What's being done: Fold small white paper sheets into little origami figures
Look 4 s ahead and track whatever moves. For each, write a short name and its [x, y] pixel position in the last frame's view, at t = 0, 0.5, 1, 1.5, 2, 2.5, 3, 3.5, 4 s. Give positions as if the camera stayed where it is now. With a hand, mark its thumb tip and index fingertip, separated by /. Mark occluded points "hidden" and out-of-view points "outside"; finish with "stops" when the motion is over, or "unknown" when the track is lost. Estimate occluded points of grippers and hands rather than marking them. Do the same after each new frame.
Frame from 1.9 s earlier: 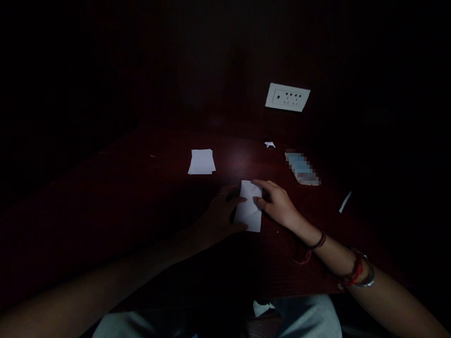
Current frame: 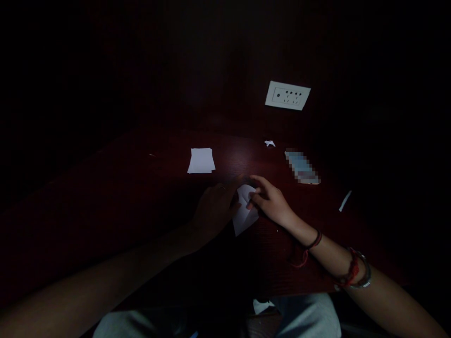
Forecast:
white origami paper sheet: [245, 208] [246, 213] [248, 218] [247, 222] [246, 215] [248, 215] [251, 214] [245, 217] [241, 221]
left hand: [238, 202]/[243, 176] [240, 202]/[241, 191] [239, 207]/[244, 200] [237, 207]/[237, 210] [238, 201]/[240, 199] [238, 201]/[241, 198] [239, 201]/[241, 200] [244, 210]/[242, 201] [239, 202]/[242, 204]
right hand: [253, 196]/[248, 178] [253, 200]/[246, 196] [252, 199]/[243, 195] [248, 207]/[244, 206] [248, 202]/[244, 201] [249, 201]/[243, 202] [250, 196]/[245, 188] [248, 200]/[245, 200] [248, 199]/[245, 202]

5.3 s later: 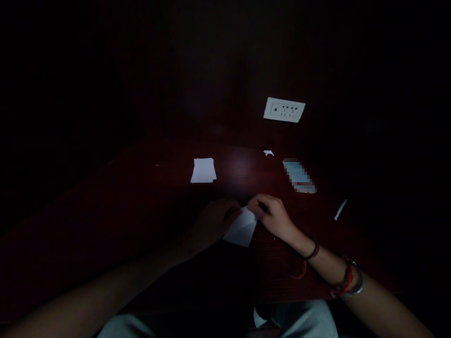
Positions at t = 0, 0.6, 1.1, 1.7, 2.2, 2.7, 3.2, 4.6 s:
white origami paper sheet: [242, 226] [241, 224] [240, 216] [247, 225] [243, 207] [240, 203] [242, 210] [245, 209]
left hand: [240, 210]/[242, 215] [238, 208]/[240, 212] [236, 202]/[237, 207] [237, 224]/[244, 218] [229, 224]/[243, 220] [234, 213]/[234, 206] [238, 216]/[242, 205] [240, 217]/[241, 204]
right hand: [251, 206]/[249, 211] [249, 209]/[248, 210] [251, 207]/[250, 209] [252, 213]/[251, 212] [265, 195]/[261, 194] [253, 207]/[249, 204] [251, 210]/[246, 203] [253, 209]/[247, 207]

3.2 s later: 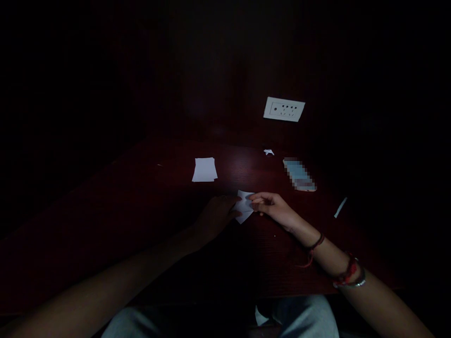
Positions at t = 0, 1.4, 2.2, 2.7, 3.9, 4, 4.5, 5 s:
left hand: [240, 213]/[243, 202] [242, 214]/[243, 201] [243, 212]/[247, 190] [240, 208]/[243, 196] [243, 201]/[244, 196] [240, 202]/[243, 197] [236, 202]/[242, 198] [231, 220]/[235, 214]
right hand: [252, 206]/[248, 200] [255, 206]/[249, 204] [255, 204]/[255, 197] [255, 204]/[248, 199] [253, 206]/[248, 201] [253, 206]/[249, 202] [252, 207]/[250, 204] [251, 211]/[239, 212]

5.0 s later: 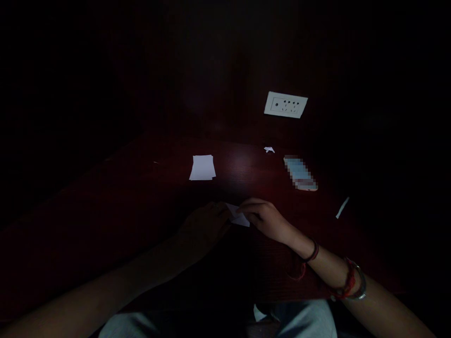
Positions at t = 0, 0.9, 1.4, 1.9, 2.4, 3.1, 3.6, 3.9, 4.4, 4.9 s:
white origami paper sheet: [237, 215] [235, 214] [235, 212] [236, 212] [237, 209] [242, 205] [246, 204] stops
left hand: [227, 222]/[232, 216] [217, 205]/[236, 206] [197, 194]/[217, 197] [214, 206]/[233, 207] [208, 197]/[222, 197] [235, 213]/[245, 204] [234, 214]/[246, 196] [237, 209]/[240, 192] [238, 210]/[243, 185] [238, 211]/[247, 188]
right hand: [248, 213]/[236, 214] [247, 217]/[234, 213] [248, 218]/[236, 214] [247, 218]/[237, 211] [248, 215]/[239, 210] [248, 205]/[245, 199] [251, 203]/[248, 202] [254, 198]/[253, 202] [252, 199]/[256, 209] [252, 205]/[252, 210]

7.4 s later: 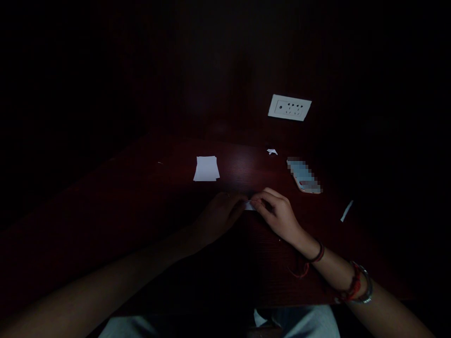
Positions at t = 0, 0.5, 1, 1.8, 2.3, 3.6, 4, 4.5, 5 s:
white origami paper sheet: [249, 206] [247, 206] [249, 211] [250, 209] [246, 208] [248, 215] [250, 214] [252, 213] [247, 215]
left hand: [244, 206]/[248, 203] [243, 205]/[246, 201] [248, 207]/[248, 191] [245, 205]/[246, 184] [239, 204]/[240, 186] [233, 225]/[248, 220] [235, 226]/[251, 221] [240, 226]/[253, 219] [231, 222]/[248, 216]
right hand: [255, 202]/[251, 206] [253, 203]/[250, 205] [254, 204]/[251, 207] [253, 204]/[252, 207] [255, 205]/[255, 208] [256, 208]/[253, 211] [255, 204]/[255, 209] [257, 203]/[255, 201] [258, 214]/[250, 212]

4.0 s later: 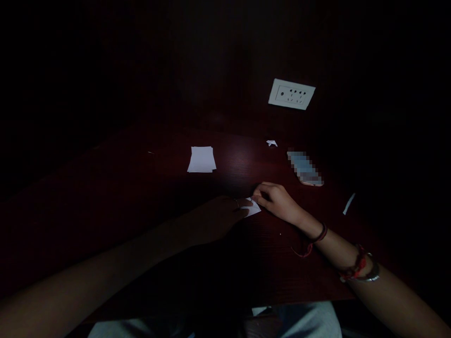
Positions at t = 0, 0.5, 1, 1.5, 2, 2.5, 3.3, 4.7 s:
right hand: [256, 196]/[256, 201] [258, 195]/[256, 193] [259, 207]/[251, 205] [261, 208]/[252, 209] [266, 209]/[260, 209] [265, 209]/[254, 206] [260, 198]/[257, 186] [262, 208]/[254, 201]

